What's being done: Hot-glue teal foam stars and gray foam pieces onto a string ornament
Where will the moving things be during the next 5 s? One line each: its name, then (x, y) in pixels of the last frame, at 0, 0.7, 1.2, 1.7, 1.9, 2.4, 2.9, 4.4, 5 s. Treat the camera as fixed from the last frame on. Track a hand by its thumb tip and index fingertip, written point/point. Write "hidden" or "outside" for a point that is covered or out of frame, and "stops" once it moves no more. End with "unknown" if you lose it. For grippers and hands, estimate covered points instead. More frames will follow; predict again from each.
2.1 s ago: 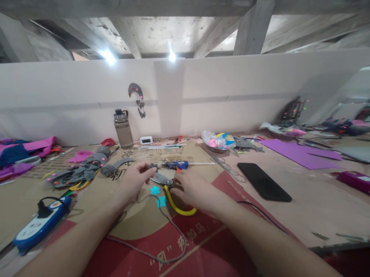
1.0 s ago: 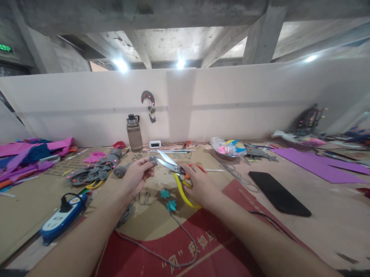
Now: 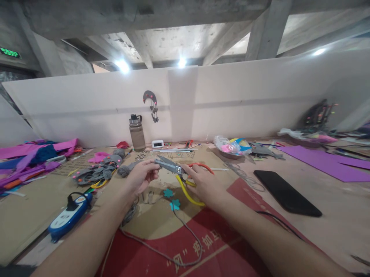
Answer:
right hand: (187, 183)/(181, 166) (186, 183)/(181, 167) (187, 184)/(181, 167) (188, 179)/(183, 165) (186, 182)/(181, 167) (187, 177)/(183, 166) (182, 178)/(182, 167) (180, 175)/(181, 174) (179, 176)/(180, 174)

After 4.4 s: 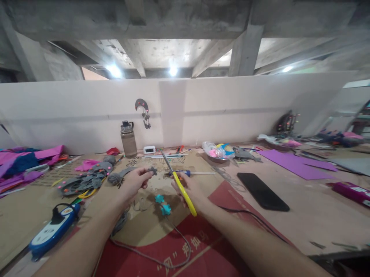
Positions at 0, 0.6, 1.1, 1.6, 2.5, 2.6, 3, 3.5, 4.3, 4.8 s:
scissors with yellow and red handles: (176, 176) (175, 176) (174, 177) (175, 178) (173, 181) (173, 181) (172, 182) stops
right hand: (170, 182)/(172, 180) (170, 182)/(171, 180) (169, 184)/(170, 180) (171, 183)/(171, 180) (170, 188)/(169, 182) (170, 188)/(169, 181) (170, 190)/(169, 181) (169, 190)/(167, 183) (168, 193)/(165, 186) (166, 193)/(165, 190)

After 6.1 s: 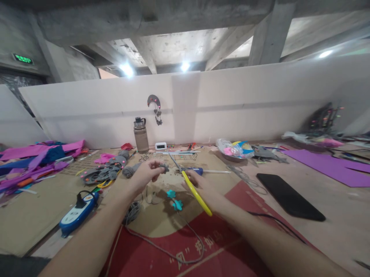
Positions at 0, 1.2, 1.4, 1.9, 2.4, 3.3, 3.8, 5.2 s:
scissors with yellow and red handles: (186, 175) (185, 175) (185, 174) (185, 175) (184, 175) (184, 176) (190, 167) (185, 174)
gray and teal foam star: (165, 168) (164, 169) (165, 172) (164, 173) (164, 175) (164, 176) (163, 181) (161, 169)
right hand: (182, 183)/(181, 176) (190, 183)/(186, 168) (188, 183)/(185, 167) (189, 184)/(184, 167) (188, 185)/(184, 169) (188, 186)/(184, 170) (193, 175)/(190, 161) (187, 183)/(184, 167)

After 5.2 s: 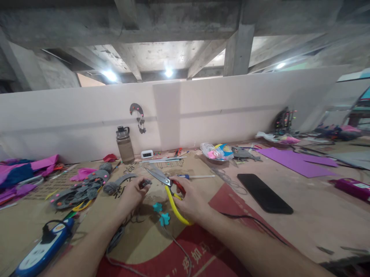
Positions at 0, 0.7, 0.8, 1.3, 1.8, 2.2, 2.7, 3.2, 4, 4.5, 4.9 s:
left hand: (149, 185)/(151, 185) (149, 186)/(150, 184) (150, 187)/(150, 187) (149, 181)/(148, 183) (150, 182)/(150, 183) (151, 182)/(148, 175) (149, 180)/(147, 174) (147, 179)/(147, 174) (147, 182)/(147, 175) (146, 178)/(146, 178) (148, 179)/(148, 176)
right hand: (173, 196)/(169, 179) (172, 195)/(172, 181) (172, 196)/(171, 182) (166, 201)/(167, 183) (165, 203)/(164, 185) stops

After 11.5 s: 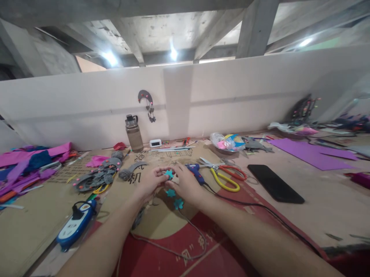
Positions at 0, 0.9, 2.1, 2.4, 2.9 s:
gray and teal foam star: (169, 175) (149, 161) (143, 164) (147, 168) (159, 172)
left hand: (171, 175)/(170, 170) (151, 163)/(149, 161) (145, 164)/(144, 163) (151, 168)/(149, 166) (161, 166)/(162, 169)
right hand: (168, 181)/(167, 168) (170, 193)/(171, 196) (151, 188)/(152, 190) (166, 172)/(166, 172) (168, 172)/(169, 169)

